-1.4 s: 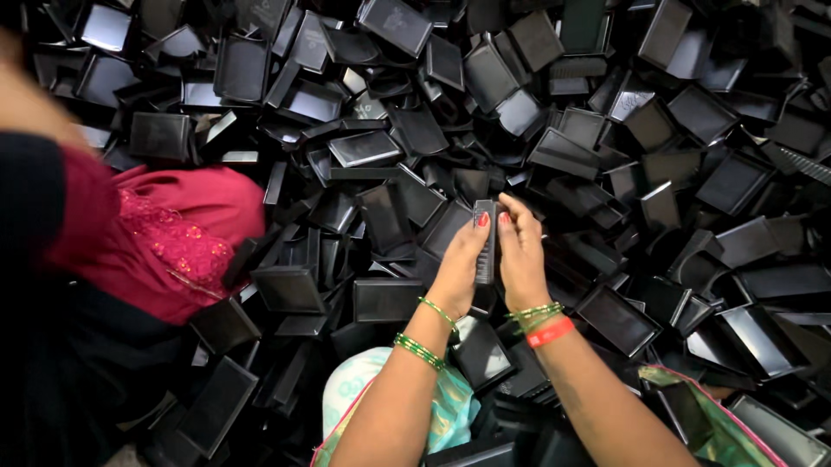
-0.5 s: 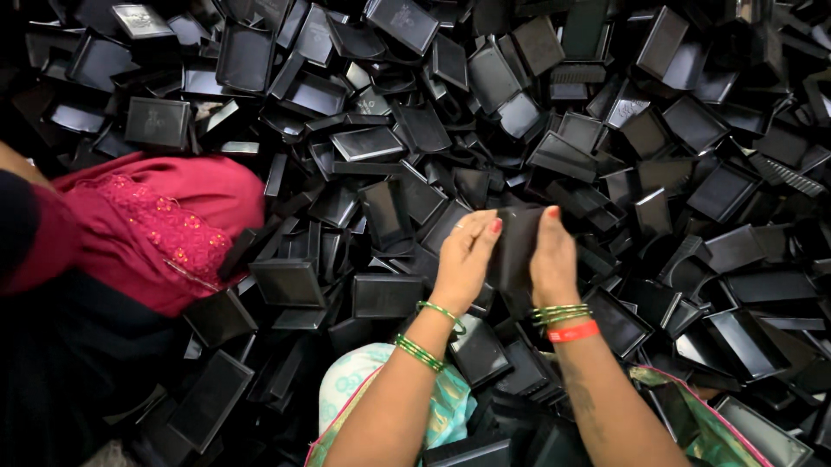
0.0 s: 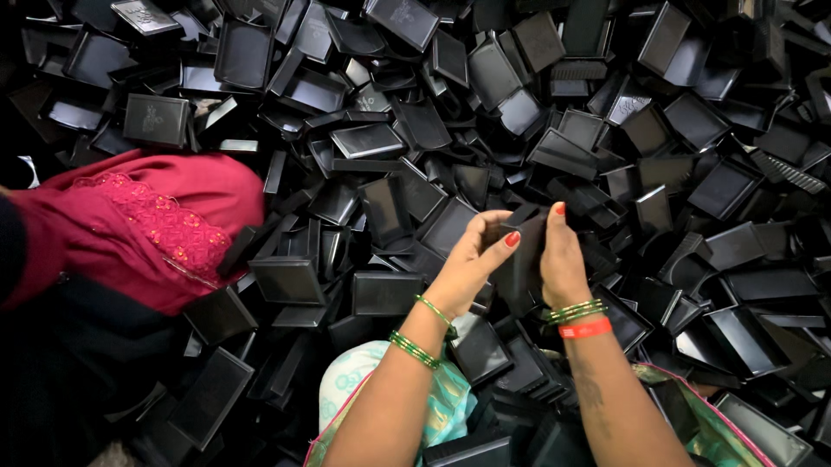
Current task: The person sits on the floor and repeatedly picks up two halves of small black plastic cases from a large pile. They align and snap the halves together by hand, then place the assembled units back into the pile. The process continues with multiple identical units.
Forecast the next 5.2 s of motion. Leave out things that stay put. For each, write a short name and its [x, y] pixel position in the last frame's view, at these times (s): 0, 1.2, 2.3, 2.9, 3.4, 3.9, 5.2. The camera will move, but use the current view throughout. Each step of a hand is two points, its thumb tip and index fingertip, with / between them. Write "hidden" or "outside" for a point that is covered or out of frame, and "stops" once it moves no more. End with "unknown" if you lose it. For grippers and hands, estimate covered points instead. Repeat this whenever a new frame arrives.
black ribbed plastic case half: [509, 259] [510, 255] [516, 246] [517, 247] [522, 245] [546, 249] hidden
black plastic case cover half: [525, 262] [537, 261] [532, 256] [531, 254] [529, 250] [552, 253] hidden
left hand: [513, 241]/[512, 218] [517, 255]/[507, 205] [526, 266]/[521, 210] [522, 270]/[516, 214] [517, 250]/[515, 238] [549, 284]/[540, 262] [503, 291]/[482, 263]
right hand: [561, 210]/[532, 225] [539, 276]/[560, 207] [535, 281]/[542, 208] [528, 286]/[531, 214] [532, 265]/[550, 205] [579, 225]/[575, 240] [506, 278]/[506, 239]

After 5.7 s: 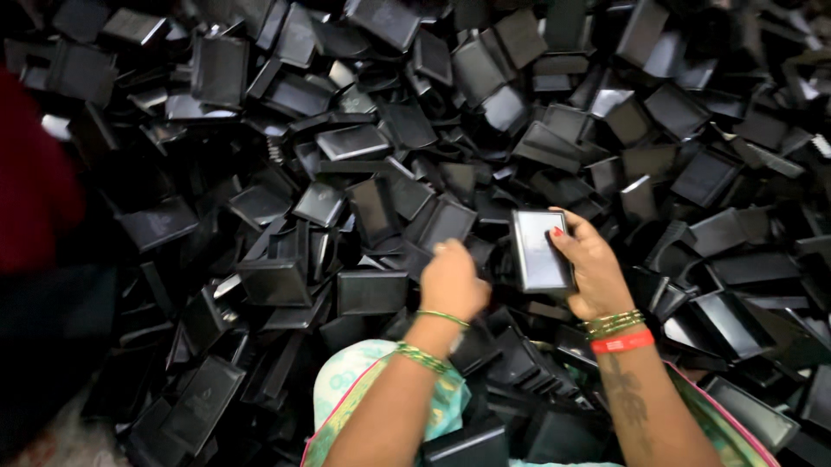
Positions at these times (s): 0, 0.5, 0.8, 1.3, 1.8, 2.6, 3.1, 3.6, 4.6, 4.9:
glossy black case half with logo: [541, 250] [574, 238] [551, 246] [813, 246] [602, 247] [566, 252] [552, 243] [556, 252] stops
black ribbed plastic case half: hidden [487, 256] [511, 245] [584, 438] hidden hidden hidden hidden hidden hidden
black ribbed plastic case half: hidden hidden hidden hidden hidden [527, 251] [528, 248] [543, 251] stops
left hand: [485, 285]/[453, 250] [506, 275]/[465, 248] [501, 241]/[521, 240] outside/[624, 423] [527, 284]/[518, 246] [534, 253]/[538, 234] [534, 254]/[537, 231] [553, 282]/[540, 234] [551, 295]/[541, 227] [553, 301]/[543, 233]
right hand: [554, 233]/[548, 216] [601, 222]/[583, 223] [560, 237]/[553, 234] outside/[788, 231] [582, 249]/[599, 231] [584, 228]/[562, 224] [542, 249]/[564, 203] [559, 257]/[573, 216] [566, 272]/[575, 218] [560, 271]/[571, 219]

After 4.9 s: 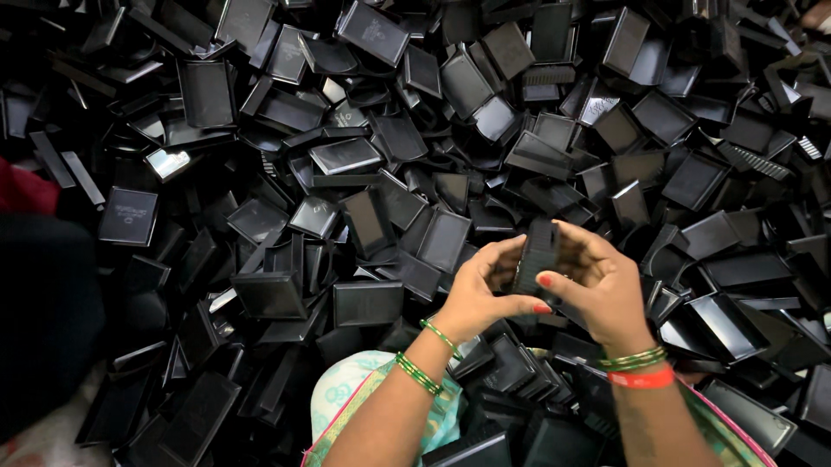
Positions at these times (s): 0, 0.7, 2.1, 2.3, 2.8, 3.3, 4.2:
glossy black case half with logo: [544, 259] [550, 263] [686, 414] [680, 437] [656, 411] [656, 411] hidden
black ribbed plastic case half: [531, 259] [543, 256] [679, 409] [674, 434] hidden hidden hidden
black ribbed plastic case half: hidden hidden hidden hidden [497, 249] [507, 261] [521, 277]
black plastic case cover half: hidden hidden hidden hidden hidden [588, 290] [547, 276]
left hand: [538, 309]/[528, 241] [543, 301]/[549, 273] [484, 243]/[452, 214] [456, 230]/[432, 213] [504, 260]/[479, 236] [493, 240]/[502, 236] [519, 256]/[516, 234]
right hand: [545, 278]/[555, 226] [575, 244]/[575, 252] [669, 380]/[690, 389] [661, 412]/[678, 416] [526, 267]/[544, 233] [576, 287]/[589, 270] [551, 265]/[555, 235]

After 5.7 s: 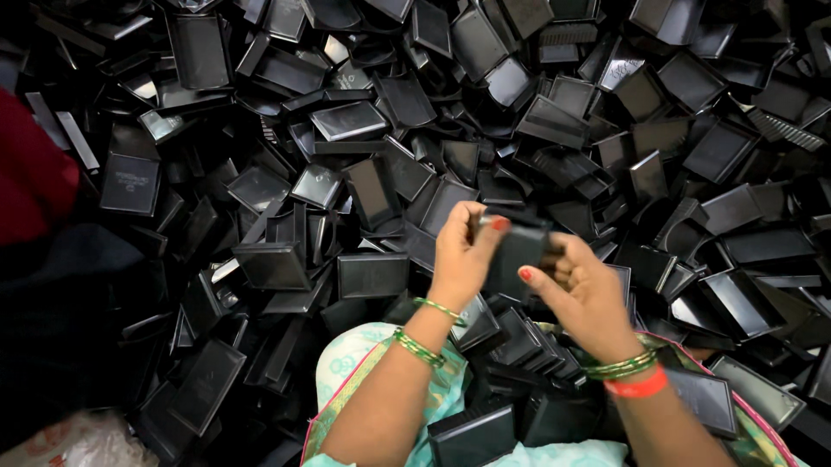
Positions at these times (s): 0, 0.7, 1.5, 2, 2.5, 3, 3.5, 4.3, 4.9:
black ribbed plastic case half: [510, 254] [506, 273] [552, 229] [550, 242] [561, 269] [557, 269] [555, 274] [565, 277] hidden
black plastic case cover half: [522, 257] [517, 266] [563, 232] [567, 244] [581, 271] [578, 271] [571, 276] [574, 285] hidden
left hand: [495, 217]/[492, 223] [447, 210]/[481, 208] [552, 263]/[539, 220] [560, 287]/[542, 208] [568, 321]/[568, 233] [565, 321]/[566, 234] [556, 319]/[562, 238] [557, 290]/[556, 263] [394, 182]/[401, 180]
right hand: [524, 279]/[529, 247] [532, 265]/[530, 242] [590, 230]/[582, 209] [559, 277]/[574, 208] [570, 314]/[588, 238] [570, 315]/[584, 239] [561, 320]/[572, 244] [591, 241]/[589, 242] [453, 369]/[442, 342]

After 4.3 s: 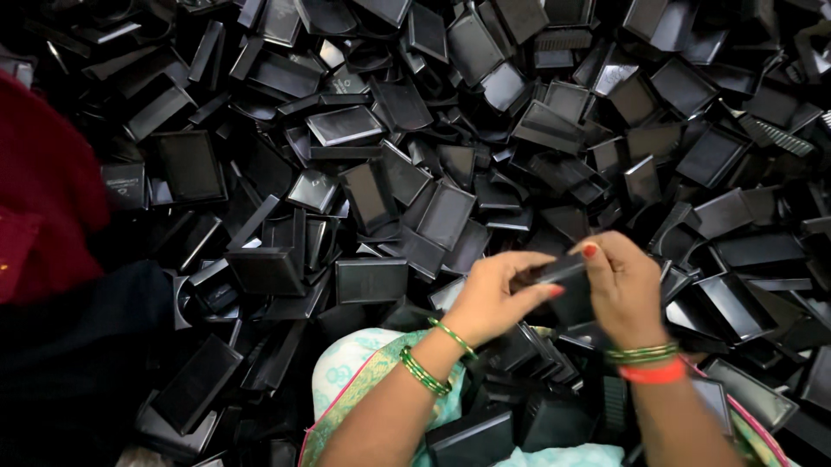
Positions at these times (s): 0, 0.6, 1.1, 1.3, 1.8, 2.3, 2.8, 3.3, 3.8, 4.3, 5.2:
black ribbed plastic case half: hidden hidden hidden [554, 211] [516, 246] [440, 213] [422, 204] [430, 205] [454, 219] [465, 214] [480, 437]
black plastic case cover half: hidden hidden hidden hidden hidden hidden [490, 190] [499, 201] [467, 217] [478, 210] [490, 441]
left hand: [553, 293]/[551, 266] [388, 186]/[396, 184] [459, 198]/[459, 196] [452, 196]/[452, 197] [520, 267]/[489, 182] [447, 198]/[425, 179] [400, 182]/[423, 178] [405, 181]/[432, 179] [445, 201]/[455, 182] [465, 202]/[474, 182] [430, 201]/[422, 186]
right hand: [587, 244]/[584, 245] [449, 374]/[438, 347] [546, 188]/[527, 169] [541, 202]/[539, 185] [541, 233]/[533, 221] [470, 285]/[460, 262] [472, 200]/[504, 178] [497, 224]/[518, 199] [463, 258]/[478, 191] [465, 256]/[491, 185] outside/[465, 421]

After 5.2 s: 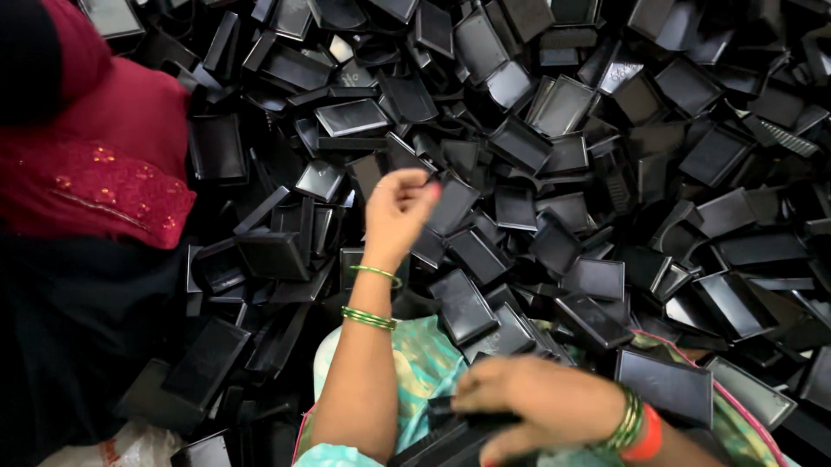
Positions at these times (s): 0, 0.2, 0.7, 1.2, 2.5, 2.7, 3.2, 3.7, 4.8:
black ribbed plastic case half: [478, 256] [478, 257] [487, 247] [545, 264] [535, 230] [537, 232] [538, 233] [536, 231] [625, 437]
black plastic case cover half: hidden hidden hidden [422, 244] [511, 226] [514, 229] [518, 227] [520, 230] [620, 433]
left hand: [432, 193]/[425, 179] [434, 256]/[435, 235] [441, 246]/[445, 229] [428, 248]/[432, 230] [509, 237]/[511, 208] [508, 236]/[514, 212] [520, 235]/[518, 203] [523, 244]/[528, 202] [465, 242]/[446, 213]
right hand: [492, 463]/[459, 406] [491, 285]/[496, 254] [490, 281]/[503, 223] [543, 288]/[550, 216] [508, 267]/[534, 189] [517, 275]/[534, 195] [516, 273]/[539, 194] [517, 272]/[534, 201] [614, 424]/[595, 371]

